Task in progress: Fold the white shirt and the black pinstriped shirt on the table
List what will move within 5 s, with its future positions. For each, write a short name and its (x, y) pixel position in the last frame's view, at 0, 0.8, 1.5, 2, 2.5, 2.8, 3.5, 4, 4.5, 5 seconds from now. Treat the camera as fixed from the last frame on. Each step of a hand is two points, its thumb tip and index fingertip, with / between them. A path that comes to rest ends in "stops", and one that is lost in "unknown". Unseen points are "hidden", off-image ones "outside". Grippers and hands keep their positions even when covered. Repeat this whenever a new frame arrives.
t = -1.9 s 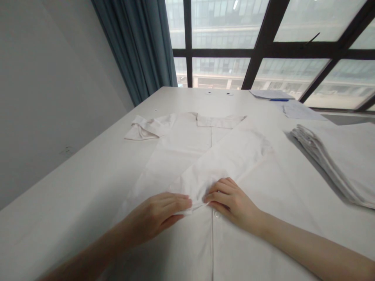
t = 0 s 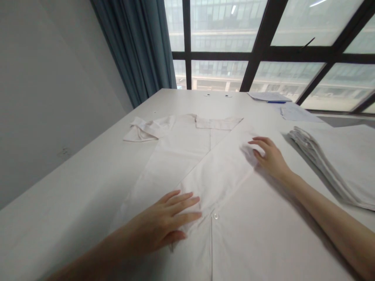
left hand: (184, 236)/(201, 217) (181, 238)/(203, 219) (187, 240)/(202, 219) (184, 242)/(202, 212) (184, 244)/(202, 214) (185, 245)/(201, 213) unknown
right hand: (253, 151)/(247, 145) (227, 143)/(226, 136) (241, 127)/(242, 123) (232, 137)/(228, 129) (226, 145)/(224, 136) (232, 139)/(230, 132) (241, 130)/(239, 127) (209, 185)/(199, 170) (241, 147)/(238, 138) (237, 159)/(232, 151)

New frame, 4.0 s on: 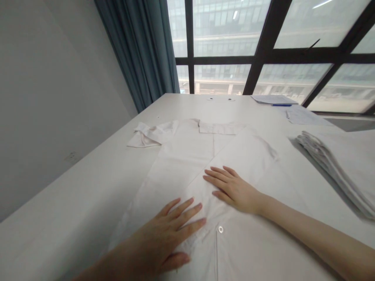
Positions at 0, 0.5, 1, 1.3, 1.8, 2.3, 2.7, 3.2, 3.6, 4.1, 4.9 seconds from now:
left hand: (187, 258)/(206, 225) (189, 263)/(206, 225) (188, 249)/(202, 217) (186, 241)/(201, 215) (175, 206)/(172, 203) (176, 205)/(179, 198) (173, 204)/(180, 194) (173, 208)/(183, 208) (184, 274)/(196, 241) (181, 256)/(192, 247) (180, 224)/(197, 223)
right hand: (214, 193)/(203, 177) (246, 152)/(243, 143) (243, 165)/(236, 157) (251, 164)/(246, 155) (253, 163)/(248, 156) (244, 180)/(236, 173) (230, 217)/(223, 215) (228, 217)/(224, 219) (230, 194)/(222, 193) (229, 195)/(220, 190) (227, 216)/(217, 209)

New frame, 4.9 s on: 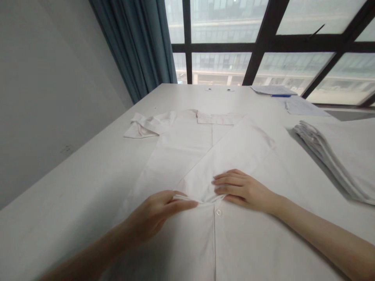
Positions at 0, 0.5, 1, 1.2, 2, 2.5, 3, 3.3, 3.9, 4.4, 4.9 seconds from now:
left hand: (179, 208)/(195, 206) (187, 223)/(203, 210) (182, 231)/(207, 219) (174, 227)/(206, 216) (188, 234)/(206, 221) (186, 242)/(205, 222) (182, 215)/(192, 200) (147, 143)/(152, 138) (130, 102)/(125, 102) (179, 144)/(187, 131) (173, 140)/(177, 133)
right hand: (224, 200)/(215, 194) (225, 198)/(217, 196) (224, 192)/(217, 192) (224, 191)/(216, 190) (228, 156)/(224, 145) (239, 132)/(240, 126) (240, 133)/(238, 128) (242, 156)/(237, 148) (249, 158)/(243, 151) (253, 154)/(254, 139) (247, 146)/(249, 133)

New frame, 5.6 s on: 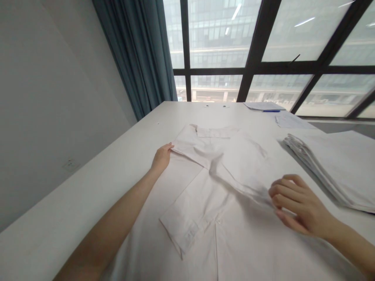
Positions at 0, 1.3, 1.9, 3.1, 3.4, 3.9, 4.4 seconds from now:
left hand: (169, 149)/(175, 146) (170, 154)/(182, 149) (177, 156)/(186, 151) (192, 139)/(188, 132) (189, 135)/(186, 130) (180, 131)/(179, 133) (178, 129)/(180, 127)
right hand: (273, 204)/(278, 207) (263, 198)/(264, 196) (247, 223)/(250, 230) (234, 213)/(217, 201) (234, 212)/(218, 202) (249, 179)/(242, 175) (246, 182)/(243, 181)

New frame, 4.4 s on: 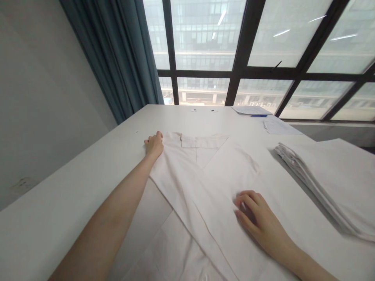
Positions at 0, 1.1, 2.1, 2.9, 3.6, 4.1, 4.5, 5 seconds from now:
left hand: (160, 140)/(163, 137) (151, 154)/(157, 149) (165, 142)/(167, 137) (168, 137)/(173, 138) (175, 143)/(172, 140) (166, 143)/(170, 140) (175, 156)/(172, 148) (197, 184)/(192, 167)
right hand: (239, 210)/(236, 209) (235, 211)/(243, 221) (236, 209)/(242, 218) (235, 208)/(242, 218) (238, 207)/(241, 214) (236, 208)/(250, 220) (238, 209)/(251, 220) (228, 254)/(209, 233)

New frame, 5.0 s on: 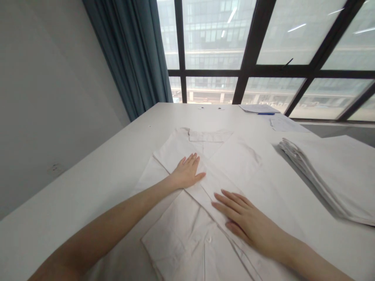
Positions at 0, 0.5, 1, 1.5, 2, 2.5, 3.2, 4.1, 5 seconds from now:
left hand: (203, 171)/(199, 157) (202, 171)/(201, 160) (211, 188)/(214, 172) (202, 176)/(203, 163) (187, 162)/(186, 151) (188, 156)/(185, 146) (192, 149)/(185, 139) (182, 141)/(183, 138) (176, 159)/(172, 150)
right hand: (229, 222)/(213, 206) (237, 231)/(219, 216) (231, 223)/(216, 212) stops

